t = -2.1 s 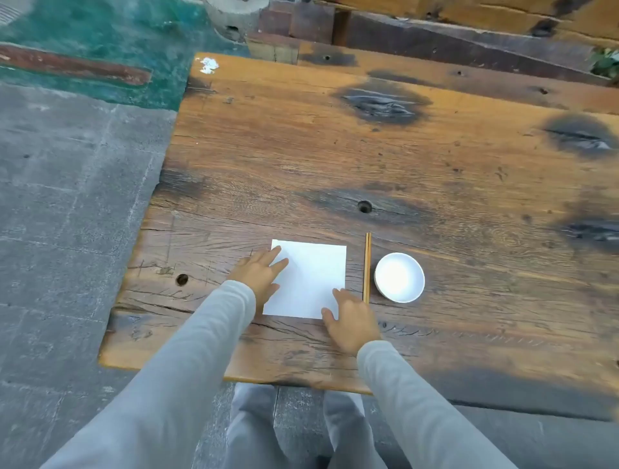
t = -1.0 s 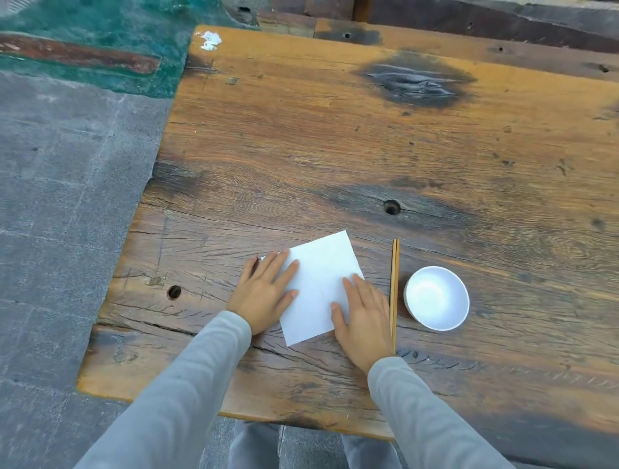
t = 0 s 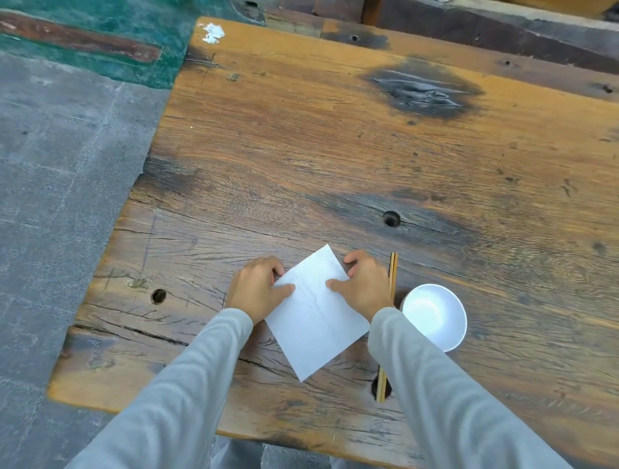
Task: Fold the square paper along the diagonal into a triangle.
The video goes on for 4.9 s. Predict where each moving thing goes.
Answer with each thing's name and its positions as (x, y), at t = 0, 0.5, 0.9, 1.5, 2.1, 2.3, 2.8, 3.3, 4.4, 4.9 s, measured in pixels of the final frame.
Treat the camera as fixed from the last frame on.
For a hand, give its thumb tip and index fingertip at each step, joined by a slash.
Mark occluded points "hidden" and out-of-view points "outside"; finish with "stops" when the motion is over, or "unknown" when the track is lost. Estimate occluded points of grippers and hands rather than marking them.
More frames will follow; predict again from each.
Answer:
white paper sheet: (314, 312) (317, 308) (321, 301) (305, 265) (312, 270) (314, 275) (318, 283) (317, 286) (320, 281) (326, 278)
left hand: (291, 289)/(282, 277) (283, 275)/(279, 265) (294, 292)/(299, 282) (319, 307)/(316, 273) (312, 305)/(308, 278) (294, 316)/(290, 285) (293, 320)/(294, 294) (292, 324)/(293, 292) (319, 316)/(321, 286) (353, 290)/(334, 256)
right hand: (330, 281)/(344, 264) (342, 257)/(335, 252) (334, 245)/(330, 248) (324, 232)/(321, 233) (321, 297)/(316, 293) (325, 304)/(321, 301) (326, 318)/(322, 313) (324, 322)/(320, 319) (323, 331)/(320, 324) (325, 335)/(325, 332)

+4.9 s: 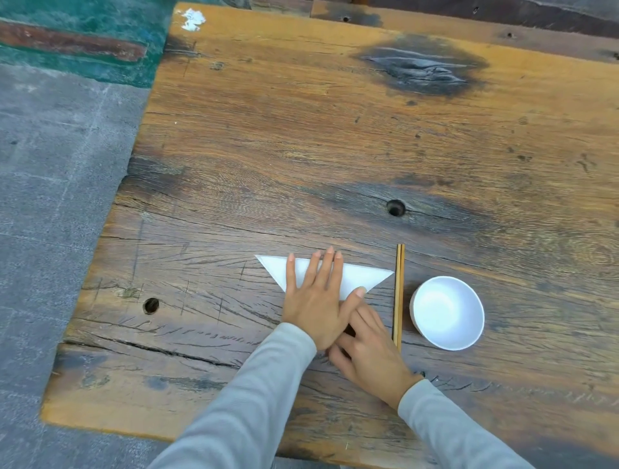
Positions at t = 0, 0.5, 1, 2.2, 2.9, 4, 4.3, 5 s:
white paper sheet: (329, 277) (326, 286) (323, 286) (323, 287) (317, 288) (320, 292) (316, 292) (311, 290)
left hand: (359, 289)/(336, 253) (313, 288)/(298, 253) (261, 268)/(263, 254) (258, 264)/(264, 259) (294, 275)/(294, 249) (308, 305)/(301, 274) (304, 307)/(284, 265) (304, 309)/(291, 270)
right hand: (331, 338)/(331, 335) (335, 338)/(324, 321) (334, 339)/(324, 321) (336, 339)/(324, 321) (331, 280)/(338, 249) (318, 302)/(335, 269) (329, 298)/(360, 265) (298, 310)/(325, 270)

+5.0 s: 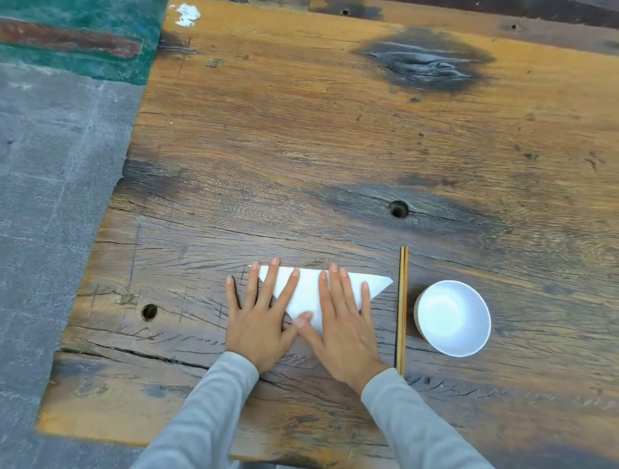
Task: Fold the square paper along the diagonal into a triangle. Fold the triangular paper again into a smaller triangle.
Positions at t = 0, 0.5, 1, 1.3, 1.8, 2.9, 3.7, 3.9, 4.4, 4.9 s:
white paper sheet: (312, 295) (318, 296) (319, 297) (318, 297) (313, 305) (315, 323) (314, 311) (320, 289) (317, 279) (316, 285)
left hand: (306, 314)/(292, 274) (304, 318)/(282, 269) (306, 319)/(283, 269) (307, 319)/(273, 263) (300, 296)/(298, 223) (300, 367)/(308, 332) (300, 353)/(305, 322) (291, 321)/(296, 296) (328, 326)/(318, 287) (296, 308)/(303, 273)
right hand: (300, 316)/(327, 274) (313, 304)/(346, 265) (333, 304)/(361, 269) (336, 300)/(368, 267) (312, 374)/(352, 325) (340, 347)/(339, 332) (330, 298)/(331, 282) (339, 278)/(339, 270) (327, 317)/(343, 285) (357, 305)/(369, 299)

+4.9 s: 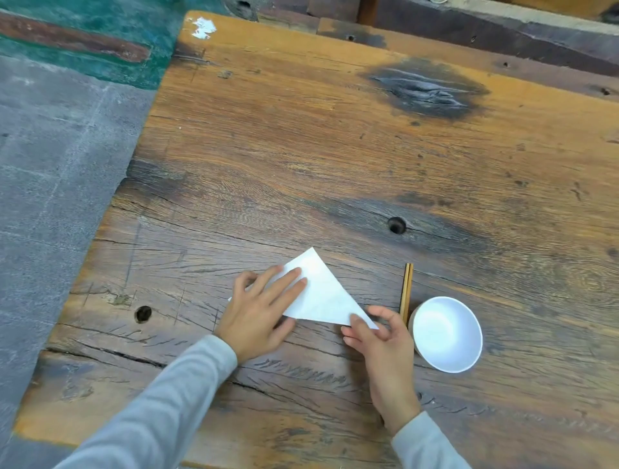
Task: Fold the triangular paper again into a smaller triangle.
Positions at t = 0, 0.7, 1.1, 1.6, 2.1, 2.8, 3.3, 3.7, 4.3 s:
left hand: (292, 316)/(302, 282) (306, 329)/(310, 326) (306, 315)/(304, 305) (294, 299)/(294, 300) (290, 299)/(288, 307) (291, 297)/(285, 307) (292, 296)/(284, 307) (292, 296)/(284, 308) (291, 297)/(298, 278)
right hand: (353, 316)/(366, 311) (333, 338)/(334, 308) (329, 314)/(335, 316) (327, 300)/(334, 309) (327, 302)/(331, 308) (327, 304)/(332, 311) (327, 303)/(334, 312) (327, 302)/(334, 310) (327, 303)/(340, 308)

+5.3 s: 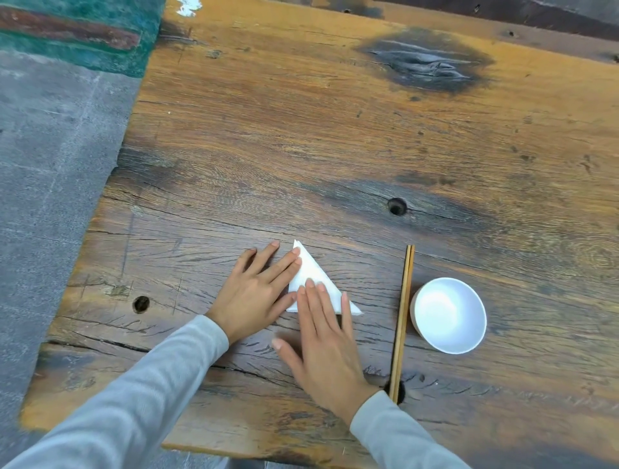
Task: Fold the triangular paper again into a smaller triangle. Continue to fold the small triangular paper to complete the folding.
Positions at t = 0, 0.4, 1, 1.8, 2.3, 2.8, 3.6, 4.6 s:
right hand: (278, 335)/(305, 289) (307, 366)/(334, 318) unknown

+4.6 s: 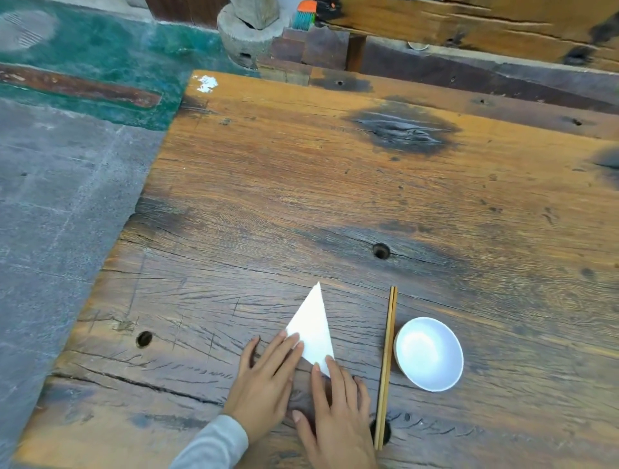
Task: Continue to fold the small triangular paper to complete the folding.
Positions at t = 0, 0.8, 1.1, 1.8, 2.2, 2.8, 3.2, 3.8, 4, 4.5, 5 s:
white paper sheet: (310, 331) (309, 338) (308, 330) (310, 312) (309, 318) (306, 323) (306, 327) (305, 333) (306, 332) (307, 332) (310, 326)
left hand: (286, 380)/(299, 348) (301, 395)/(308, 375) (297, 359)/(297, 344) (306, 350)/(321, 330) (297, 342)/(307, 323) (297, 361)/(298, 328) (302, 374)/(297, 337) (306, 385)/(298, 342) (306, 383)/(298, 337) (292, 359)/(296, 336) (298, 347)/(298, 329)
right hand: (300, 423)/(320, 378) (322, 328)/(315, 306) (324, 347)/(323, 327) (315, 370)/(313, 370) (335, 343)/(329, 324) (328, 341)/(325, 331) (336, 345)/(327, 325) (323, 330)/(325, 332) (328, 322)/(332, 312) (336, 330)/(326, 325) (335, 354)/(331, 333)

